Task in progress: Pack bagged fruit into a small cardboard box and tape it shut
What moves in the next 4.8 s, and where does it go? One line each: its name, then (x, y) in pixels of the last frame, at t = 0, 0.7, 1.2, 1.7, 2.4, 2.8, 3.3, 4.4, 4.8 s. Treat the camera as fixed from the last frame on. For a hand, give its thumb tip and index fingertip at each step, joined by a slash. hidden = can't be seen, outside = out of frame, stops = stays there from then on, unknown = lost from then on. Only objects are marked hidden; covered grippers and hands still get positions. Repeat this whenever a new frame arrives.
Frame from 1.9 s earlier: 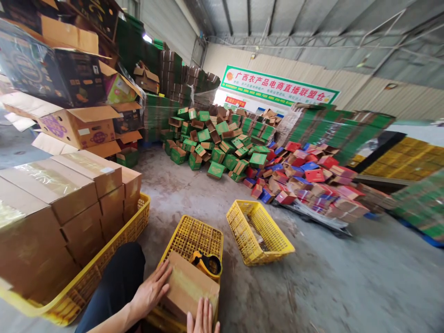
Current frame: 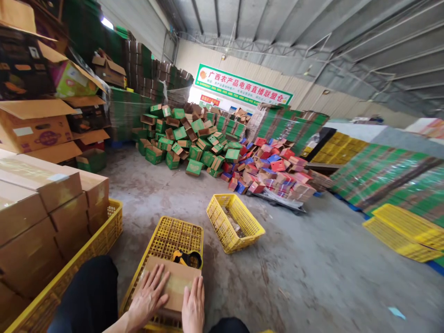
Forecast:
small brown cardboard box: (171, 286) (169, 287) (168, 288) (168, 285) (166, 292) (169, 293) (153, 296) (167, 282) (168, 281)
left hand: (163, 289)/(170, 271) (152, 287)/(157, 268) (158, 307)/(163, 284) (141, 292)/(146, 274) (145, 290)/(141, 279) (141, 294)/(149, 284) outside/(143, 286) (157, 316)/(165, 278) (157, 313)/(165, 276)
right hand: (186, 288)/(195, 277) (177, 301)/(184, 286) (161, 305)/(168, 288) (188, 299)/(198, 293) (185, 311)/(198, 291) (151, 314)/(162, 284) (145, 331)/(151, 296) (164, 313)/(170, 288) (165, 296)/(166, 273)

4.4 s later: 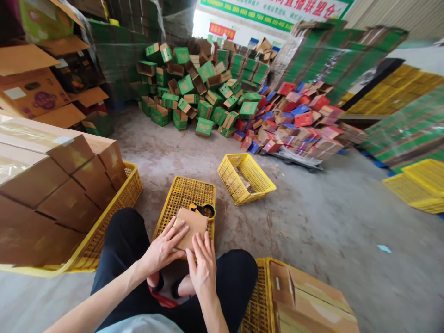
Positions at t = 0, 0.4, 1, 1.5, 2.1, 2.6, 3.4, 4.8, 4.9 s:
small brown cardboard box: (189, 230) (190, 230) (191, 233) (192, 231) (192, 233) (190, 232) (193, 238) (200, 235) (199, 234)
left hand: (184, 252)/(187, 228) (183, 250)/(186, 226) (183, 250)/(188, 227) (186, 251)/(192, 228) (188, 258)/(192, 228) (189, 262)/(193, 229) (199, 266)/(202, 232) (197, 242)/(198, 222) (197, 243)/(198, 222)
right hand: (189, 251)/(192, 234) (189, 240)/(188, 224) (186, 246)/(196, 226) (185, 250)/(190, 233) (199, 245)/(200, 230) unknown

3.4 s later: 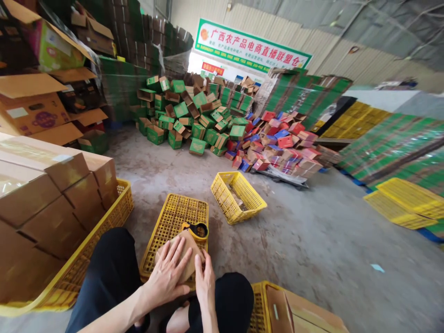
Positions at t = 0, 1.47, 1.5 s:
left hand: (190, 289)/(193, 249) (188, 260)/(189, 238) (188, 261)/(189, 238)
right hand: (197, 257)/(202, 248) (178, 249)/(179, 237) (178, 249)/(178, 238)

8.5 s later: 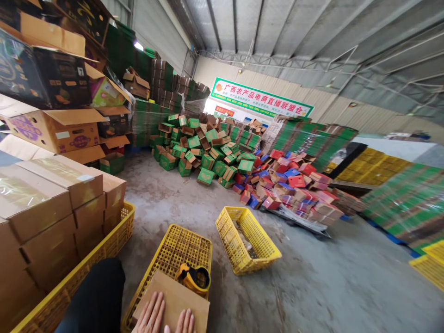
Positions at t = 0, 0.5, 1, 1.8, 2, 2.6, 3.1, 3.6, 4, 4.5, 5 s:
small brown cardboard box: (173, 304) (175, 310) (174, 309) (174, 309) (174, 310) (170, 312) (171, 314) (172, 314) (173, 313) (170, 311) (171, 310)
left hand: (160, 320)/(165, 301) (157, 317)/(168, 296) (153, 302)/(158, 280) (158, 308)/(162, 283) (163, 300)/(165, 277) (167, 328)/(179, 309) (154, 315)/(162, 293) (152, 313)/(159, 292) (151, 309)/(158, 287) (177, 324)/(185, 299) outside/(159, 307)

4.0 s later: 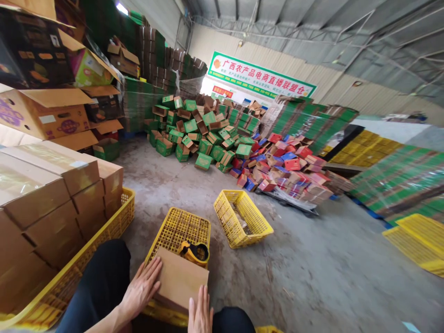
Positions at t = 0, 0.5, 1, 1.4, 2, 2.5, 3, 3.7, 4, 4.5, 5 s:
left hand: (159, 279)/(164, 262) (182, 289)/(188, 270) (160, 298)/(166, 277) (151, 291)/(153, 268) (140, 292)/(150, 272) (144, 292)/(153, 269) (164, 286)/(166, 261) (159, 294)/(160, 262) (160, 292)/(158, 260) stops
right hand: (189, 299)/(199, 286) (188, 302)/(199, 285) (183, 300)/(198, 287) (160, 298)/(178, 283) (142, 271)/(145, 258) (167, 283)/(174, 268) (166, 290)/(176, 270) (165, 288)/(169, 273) (162, 279)/(168, 267) (159, 278)/(166, 261) (183, 292)/(198, 278)

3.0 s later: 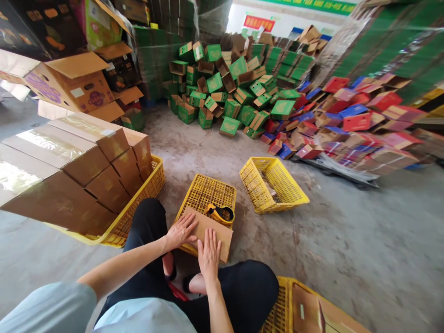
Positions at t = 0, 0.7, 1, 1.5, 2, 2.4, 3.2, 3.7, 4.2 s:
left hand: (196, 240)/(197, 221) (193, 245)/(192, 222) (193, 243)/(190, 220) (193, 242)/(190, 220) (195, 242)/(192, 221) (209, 262)/(208, 236) (189, 236)/(187, 218) stops
right hand: (199, 243)/(206, 229) (197, 241)/(200, 231) (194, 234)/(199, 226) (191, 233)/(197, 221) (213, 247)/(226, 238) (212, 246)/(226, 239) (195, 238)/(199, 230) (197, 228)/(197, 222) (196, 233)/(194, 220)

